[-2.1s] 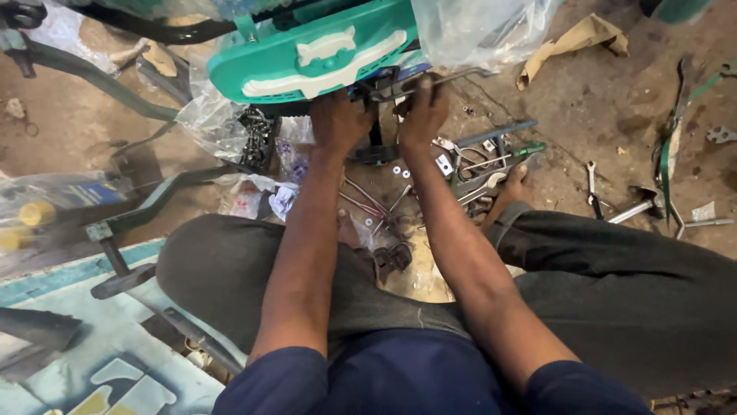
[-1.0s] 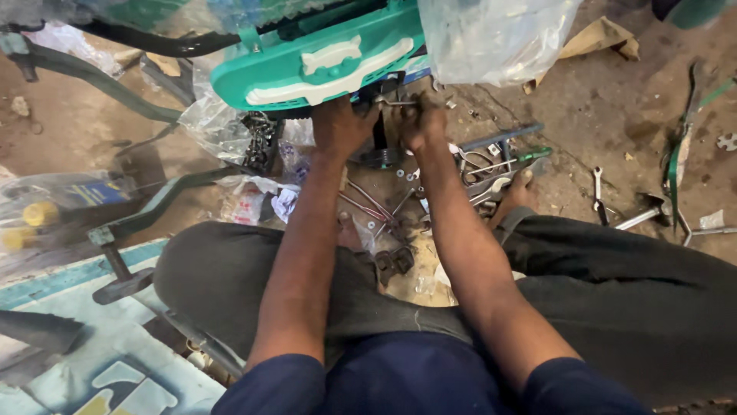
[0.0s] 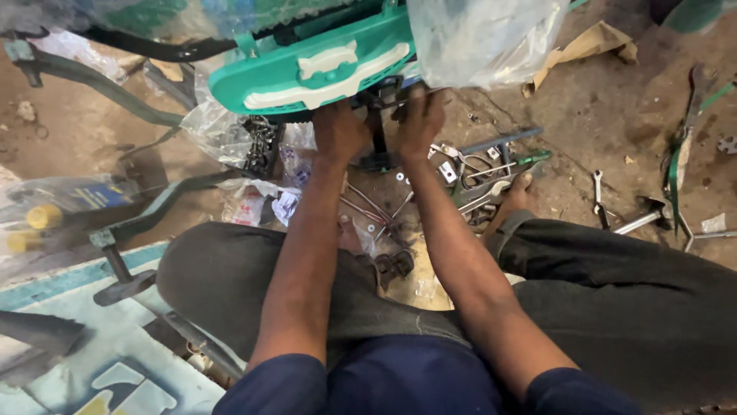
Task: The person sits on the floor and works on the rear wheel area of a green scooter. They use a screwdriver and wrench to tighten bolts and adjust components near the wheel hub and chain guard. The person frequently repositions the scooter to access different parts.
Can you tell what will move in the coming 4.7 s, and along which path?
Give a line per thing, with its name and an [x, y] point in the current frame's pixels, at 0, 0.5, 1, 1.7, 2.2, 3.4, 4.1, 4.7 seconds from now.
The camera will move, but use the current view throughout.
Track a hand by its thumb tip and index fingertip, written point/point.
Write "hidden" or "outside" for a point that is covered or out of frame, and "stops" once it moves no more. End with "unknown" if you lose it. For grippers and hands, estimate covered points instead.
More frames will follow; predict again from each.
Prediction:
silver offset ring wrench: [421, 95] [433, 107] [415, 105] [420, 100] [419, 107] [422, 93] [422, 106] [433, 95]
right hand: [422, 89]/[417, 90] [434, 94]/[424, 102] [426, 87]/[419, 91] [437, 85]/[431, 88] [429, 91]/[421, 93] [429, 81]/[421, 97] [387, 114]/[396, 107] [390, 112]/[397, 95]

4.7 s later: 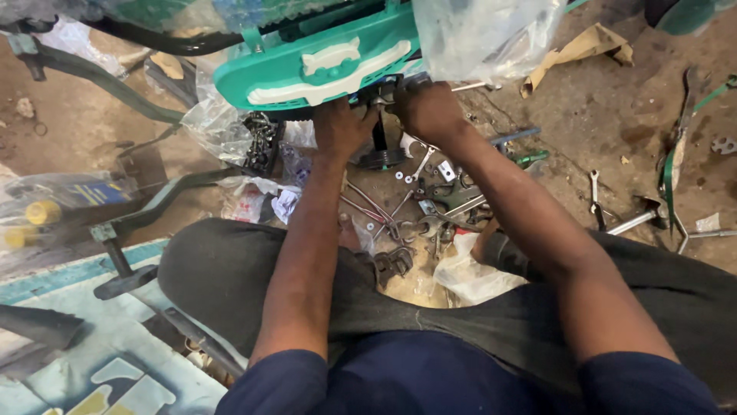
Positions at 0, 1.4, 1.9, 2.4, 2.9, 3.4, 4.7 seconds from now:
silver offset ring wrench: [436, 93] [417, 137] [418, 137] [416, 137] [417, 140] [452, 89] [432, 73]
green plastic-wrapped child's bicycle: [362, 45] hidden hidden [378, 27] [356, 31] [376, 19] [365, 24]
right hand: [393, 109]/[400, 92] [382, 136]/[388, 132] [380, 137]/[387, 129] [378, 139]/[385, 129] [379, 144]/[386, 133] [399, 103]/[409, 94] [390, 92]/[406, 80]

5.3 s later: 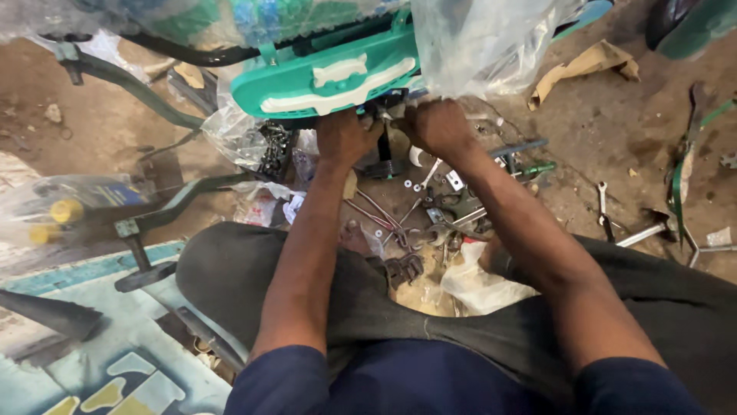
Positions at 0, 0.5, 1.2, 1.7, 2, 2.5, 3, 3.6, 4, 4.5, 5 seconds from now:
silver offset ring wrench: [442, 118] [427, 106] [432, 103] [441, 120] [433, 104] [437, 121] [436, 109] [440, 105] [437, 107] [448, 99] [424, 121]
green plastic-wrapped child's bicycle: [370, 55] [382, 65] [378, 56] [375, 51] [371, 53] [368, 51] [379, 59] [377, 53] [378, 49] [378, 48] [364, 66]
right hand: [398, 128]/[414, 122] [401, 124]/[408, 121] [403, 121]/[415, 111] [405, 128]/[422, 125] [401, 118]/[415, 110] [402, 128]/[416, 122] [402, 122]/[413, 112] [401, 118]/[413, 107] [403, 120]/[411, 112] [410, 119]/[428, 108] [414, 123]/[424, 89]

